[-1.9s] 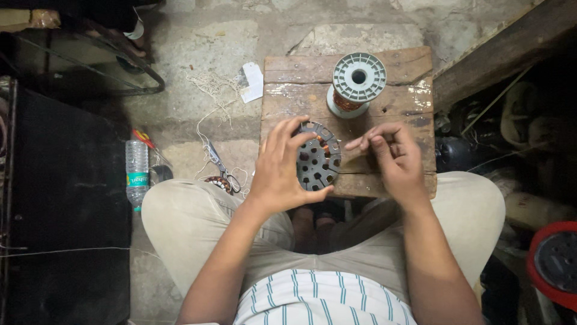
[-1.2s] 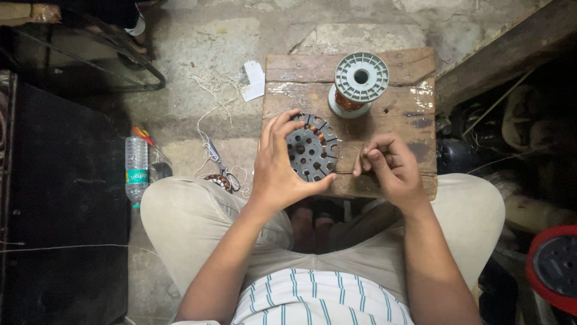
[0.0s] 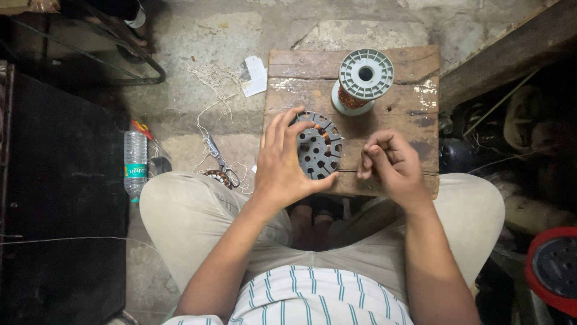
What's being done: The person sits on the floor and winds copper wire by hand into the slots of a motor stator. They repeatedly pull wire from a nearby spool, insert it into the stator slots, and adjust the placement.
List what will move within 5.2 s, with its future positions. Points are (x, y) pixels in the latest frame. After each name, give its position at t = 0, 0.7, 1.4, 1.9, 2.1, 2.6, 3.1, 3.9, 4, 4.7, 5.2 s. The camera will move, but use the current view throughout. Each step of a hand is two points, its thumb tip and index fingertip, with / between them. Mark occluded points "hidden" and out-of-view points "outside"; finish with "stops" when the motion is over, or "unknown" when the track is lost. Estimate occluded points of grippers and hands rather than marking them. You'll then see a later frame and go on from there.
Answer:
round slotted metal motor stator: (310, 146) (310, 148) (311, 153) (316, 153) stops
thin copper wire strand: (355, 149) (344, 152) (344, 146) (348, 151) stops
left hand: (333, 175)/(309, 121) (333, 179)/(300, 121) (332, 182)/(311, 125) (337, 184)/(314, 127) (336, 185)/(315, 127) (337, 186)/(313, 126) (336, 185)/(315, 126) (335, 186)/(315, 126) (335, 185)/(315, 125) (337, 186)/(319, 130) (339, 185)/(322, 136)
right hand: (370, 149)/(368, 148) (349, 159)/(351, 155) (354, 150)/(354, 145) (358, 153)/(358, 150) (358, 155)/(357, 150) (357, 156)/(358, 151) (356, 159)/(357, 154) (356, 158)/(360, 151) (358, 158)/(361, 150) (357, 157)/(359, 151) (352, 157)/(355, 151)

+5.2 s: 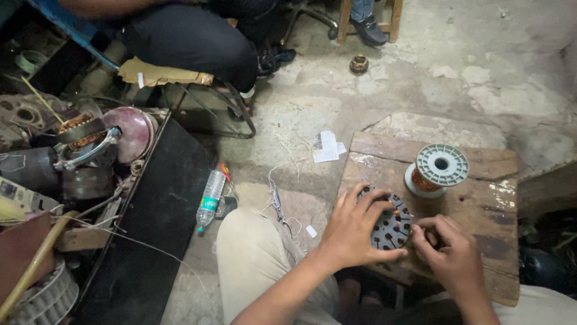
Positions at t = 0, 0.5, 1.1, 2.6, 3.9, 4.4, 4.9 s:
thin copper wire strand: (412, 227) (413, 227) (413, 229) (414, 221) (418, 226) (414, 240) (420, 244)
left hand: (402, 255)/(390, 206) (406, 254)/(396, 201) (412, 261)/(398, 200) (411, 240)/(388, 190) (410, 246)/(389, 208) (411, 238)/(390, 194) (402, 238)/(371, 187)
right hand: (416, 232)/(419, 227) (416, 232)/(420, 226) (416, 232)/(420, 226) (418, 224)/(423, 220) (425, 229)/(424, 227) (417, 243)/(418, 238) (432, 244)/(436, 243)

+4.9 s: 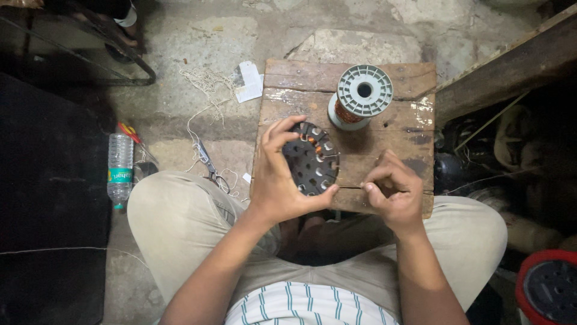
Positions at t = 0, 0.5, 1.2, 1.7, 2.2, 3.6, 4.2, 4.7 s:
round slotted metal motor stator: (309, 159) (304, 163) (316, 167) (317, 169) (316, 167) (310, 164) (315, 169) (315, 166)
thin copper wire strand: (352, 187) (353, 159) (349, 165) (346, 169) (349, 174) (349, 188) (361, 160) (370, 168)
left hand: (334, 187)/(295, 135) (328, 195)/(284, 134) (340, 195)/(311, 142) (339, 197)/(313, 148) (336, 194)/(314, 145) (333, 190)/(298, 139) (335, 199)/(313, 148) (334, 193)/(312, 142)
right hand: (363, 185)/(367, 184) (369, 162)/(372, 159) (349, 170)/(352, 154) (347, 176)/(347, 164) (354, 176)/(355, 167) (355, 188)/(358, 184) (374, 159)/(378, 156) (387, 165)/(389, 167)

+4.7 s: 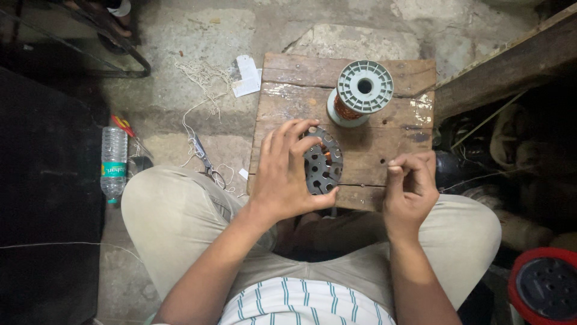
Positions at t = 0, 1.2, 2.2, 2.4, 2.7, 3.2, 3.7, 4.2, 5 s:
round slotted metal motor stator: (316, 162) (311, 153) (325, 164) stops
thin copper wire strand: (371, 165) (368, 180) hidden hidden hidden (348, 170) (351, 164) stops
left hand: (335, 189)/(315, 137) (336, 179)/(293, 122) (345, 190)/(315, 137) (344, 189)/(316, 136) (347, 190)/(319, 134) (346, 190)/(317, 135) (343, 192)/(316, 138) (343, 193)/(317, 139) (344, 192)/(323, 139)
right hand: (389, 162)/(391, 164) (396, 182)/(394, 183) (371, 177)/(373, 164) (373, 178)/(379, 167) (389, 202)/(403, 194) (349, 183)/(352, 155) (350, 171)/(351, 160) (356, 169)/(358, 163) (358, 167)/(362, 166)

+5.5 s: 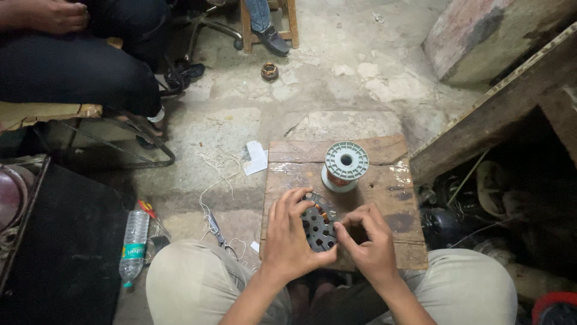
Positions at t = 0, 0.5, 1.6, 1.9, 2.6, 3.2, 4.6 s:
right hand: (338, 226)/(345, 222) (328, 235)/(345, 232) (328, 232)/(340, 228) (328, 231)/(341, 227) (327, 236)/(339, 229) stops

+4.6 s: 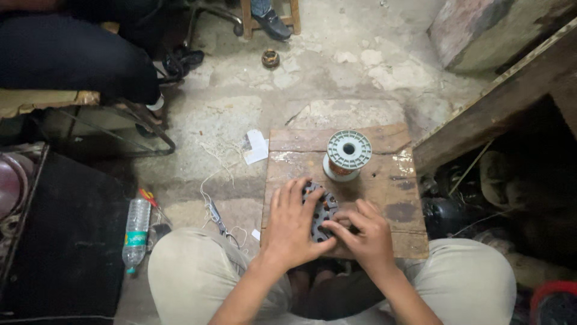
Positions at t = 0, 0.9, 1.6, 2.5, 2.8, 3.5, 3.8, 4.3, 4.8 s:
round slotted metal motor stator: (315, 212) (302, 206) (305, 211) (291, 206) (291, 204) (300, 207) (305, 209) (308, 211) (309, 212)
thin copper wire strand: hidden (332, 216) (342, 205) (338, 228) (342, 227) hidden hidden hidden hidden
left hand: (334, 241)/(318, 187) (326, 223)/(294, 185) (326, 235)/(304, 193) (319, 228)/(277, 181) (319, 225)/(276, 180) (324, 230)/(289, 184) (326, 231)/(301, 182) (327, 234)/(305, 182) (328, 234)/(307, 185)
right hand: (327, 225)/(336, 218) (338, 218)/(340, 213) (350, 205)/(354, 202) (351, 226)/(354, 220) (359, 225)/(363, 222) (363, 202)/(363, 192) (374, 201)/(380, 180) (355, 124)/(414, 68) (343, 246)/(387, 219)

